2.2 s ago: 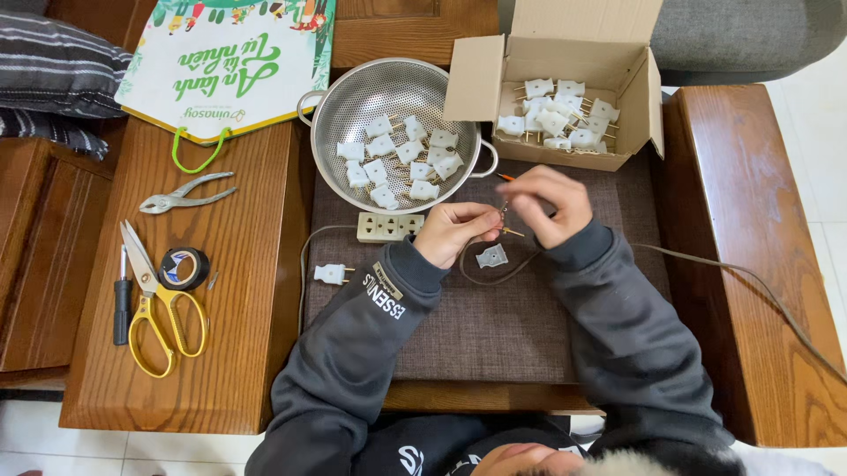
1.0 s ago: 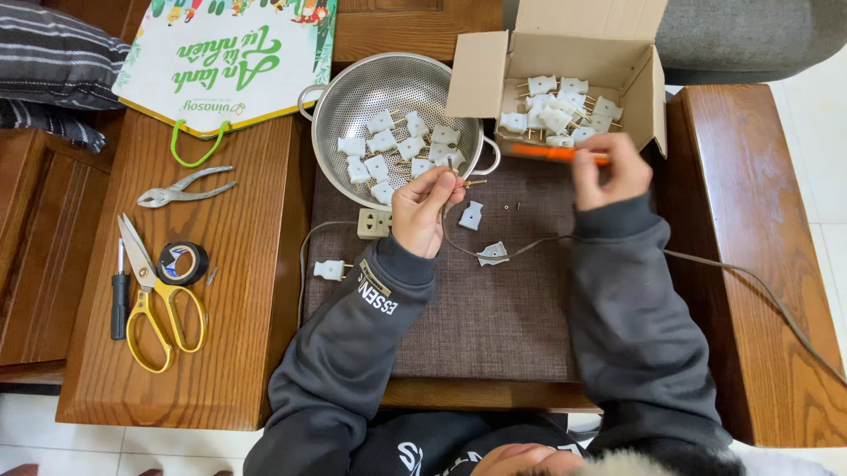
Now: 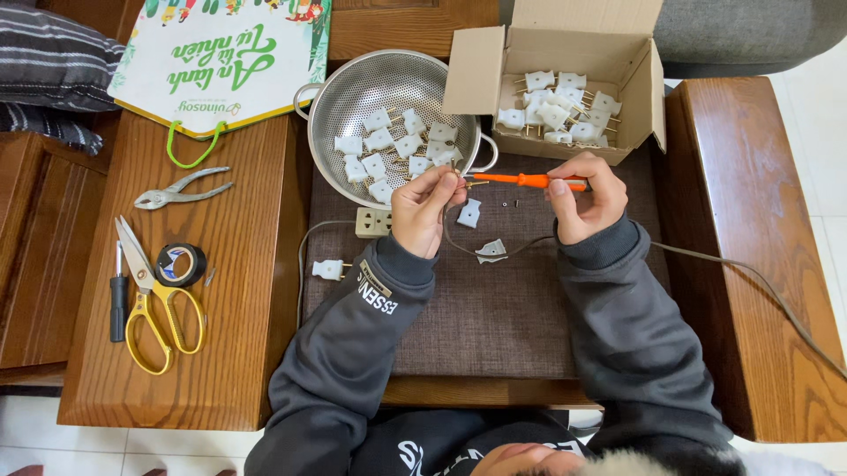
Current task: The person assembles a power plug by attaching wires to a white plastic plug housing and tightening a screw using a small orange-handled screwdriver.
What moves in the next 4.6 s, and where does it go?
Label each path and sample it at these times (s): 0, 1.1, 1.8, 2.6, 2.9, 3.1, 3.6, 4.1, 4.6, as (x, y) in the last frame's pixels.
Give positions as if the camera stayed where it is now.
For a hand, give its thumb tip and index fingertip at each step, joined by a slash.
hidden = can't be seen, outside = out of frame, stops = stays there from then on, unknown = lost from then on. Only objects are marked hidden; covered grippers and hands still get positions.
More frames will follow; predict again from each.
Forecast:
right hand: (556, 176)/(552, 176) (538, 179)/(549, 180) (542, 178)/(544, 177) (538, 178)/(539, 178) (534, 179)/(535, 177) (533, 185)/(537, 171) (530, 182)/(532, 177) (528, 185)/(533, 180) (524, 186)/(525, 181)

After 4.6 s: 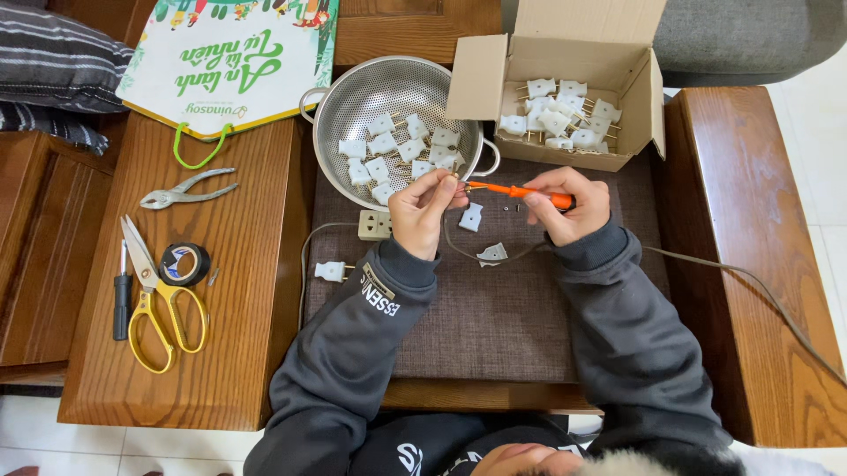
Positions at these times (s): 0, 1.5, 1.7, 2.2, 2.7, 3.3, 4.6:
orange-handled screwdriver: (521, 193) (532, 198) (532, 199) (536, 190) (542, 188) (542, 199) (542, 199)
brown power cord with brass pins: (462, 186) (503, 212) (503, 212) (505, 213) (487, 191) (470, 182) (475, 204)
left hand: (451, 180)/(453, 174) (500, 214)/(502, 197) (501, 213)/(502, 196) (504, 221)/(502, 203) (488, 199)/(483, 180) (475, 189)/(466, 157) (483, 189)/(484, 170)
right hand: (526, 189)/(527, 185) (515, 194)/(518, 196) (515, 194)/(520, 195) (516, 188)/(519, 191) (546, 195)/(549, 183) (471, 228)/(465, 222) (482, 214)/(485, 201)

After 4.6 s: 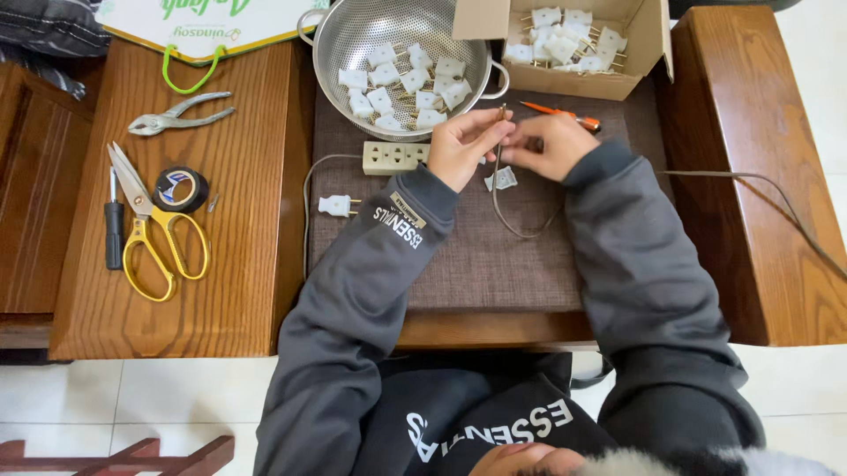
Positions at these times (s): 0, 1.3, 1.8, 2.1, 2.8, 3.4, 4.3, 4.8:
brown power cord with brass pins: (499, 145) (504, 169) (506, 166) (508, 167) (505, 166) (506, 168) (512, 164) (515, 166)
left hand: (509, 125)/(509, 109) (502, 151)/(502, 145) (507, 156)/(502, 142) (509, 158)/(504, 144) (509, 156)/(504, 141) (510, 157)/(504, 147) (514, 160)/(506, 148) (517, 163)/(515, 157)

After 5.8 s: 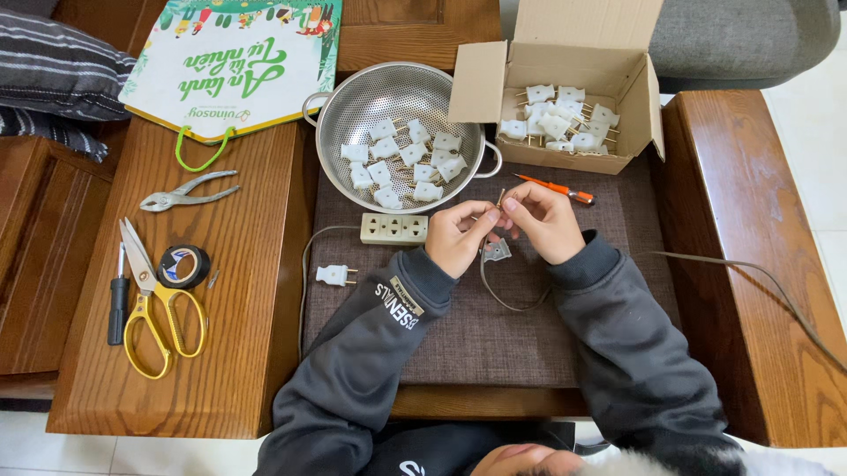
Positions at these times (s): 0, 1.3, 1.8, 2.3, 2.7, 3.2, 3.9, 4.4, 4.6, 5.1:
brown power cord with brass pins: (496, 218) (497, 218) (489, 220) (488, 221) (486, 221) (483, 221) (466, 210) (454, 206) (454, 201) (463, 214)
white plastic plug housing half: hidden hidden hidden hidden hidden (517, 191) (527, 225) (496, 245) stops
left hand: (498, 212)/(499, 212) (503, 213)/(501, 212) (496, 209)/(495, 207) (495, 208)/(495, 207) (494, 206)/(492, 205) (480, 199)/(489, 198) (457, 187)/(455, 173) (433, 181)/(426, 171) (433, 181)/(423, 167) (453, 189)/(450, 171)
right hand: (504, 200)/(501, 207) (508, 198)/(503, 210) (492, 232)/(491, 220) (491, 239)/(492, 222) (496, 221)/(501, 214) (524, 189)/(516, 175) (500, 219)/(508, 218) (473, 240)/(482, 234) (478, 233)/(480, 232) (475, 245)/(474, 258)

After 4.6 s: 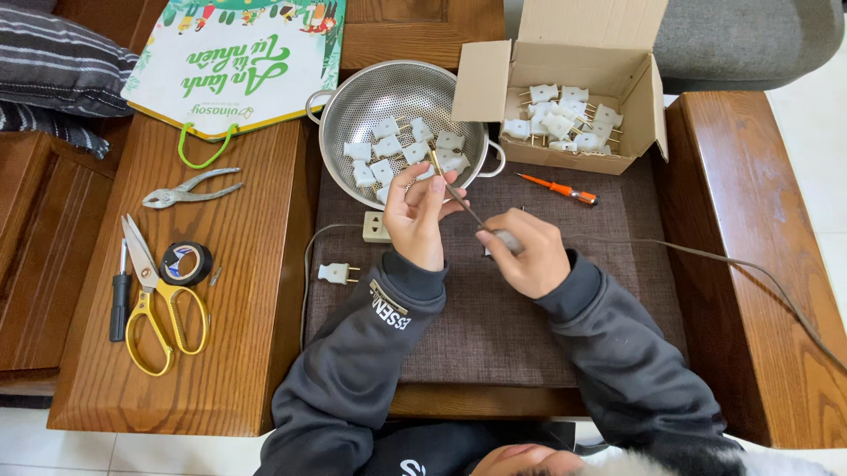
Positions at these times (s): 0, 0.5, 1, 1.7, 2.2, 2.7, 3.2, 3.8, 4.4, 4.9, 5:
brown power cord with brass pins: (458, 200) (467, 213) (472, 220) (475, 217) (477, 214) (486, 215) (505, 230) stops
white plastic plug housing half: (507, 241) (504, 244) (501, 254) (505, 240) (508, 234) (514, 205) (508, 206) (504, 210) (501, 209) stops
left hand: (438, 179)/(427, 166) (457, 187)/(455, 170) (474, 192)/(471, 174) (477, 192)/(472, 177) (475, 190)/(471, 173) (473, 189)/(472, 169) (499, 208)/(499, 194) (500, 204)/(493, 189) (498, 206)/(491, 193) stops
right hand: (481, 232)/(484, 231) (479, 243)/(477, 257) (477, 256)/(481, 271) (478, 240)/(475, 237) (484, 232)/(478, 232) (515, 201)/(505, 190) (516, 201)/(507, 184) (511, 203)/(498, 190) (507, 206)/(495, 199) stops

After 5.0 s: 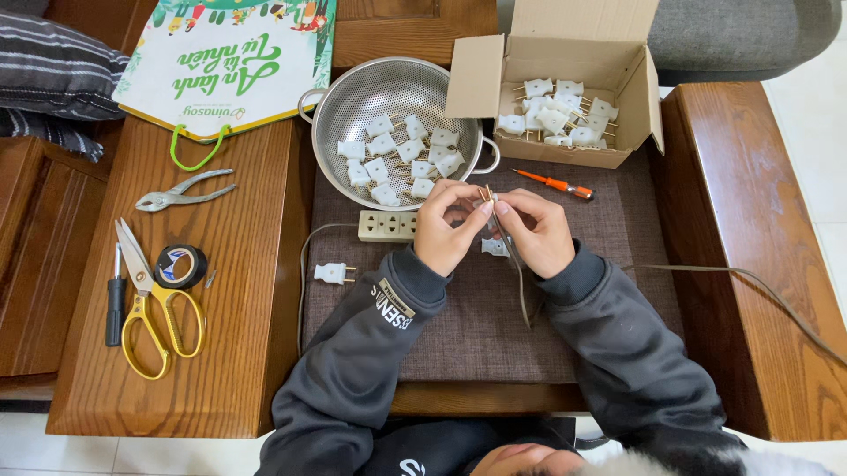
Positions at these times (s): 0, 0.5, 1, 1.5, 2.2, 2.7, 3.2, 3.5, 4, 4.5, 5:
left hand: (491, 204)/(487, 193) (486, 201)/(485, 193) (491, 202)/(490, 192) (489, 200)/(488, 187) (487, 199)/(489, 186) (486, 196)/(486, 184) (486, 196)/(485, 185) (484, 197)/(485, 185) (492, 202)/(483, 175) (487, 203)/(487, 201) (483, 205)/(481, 203)

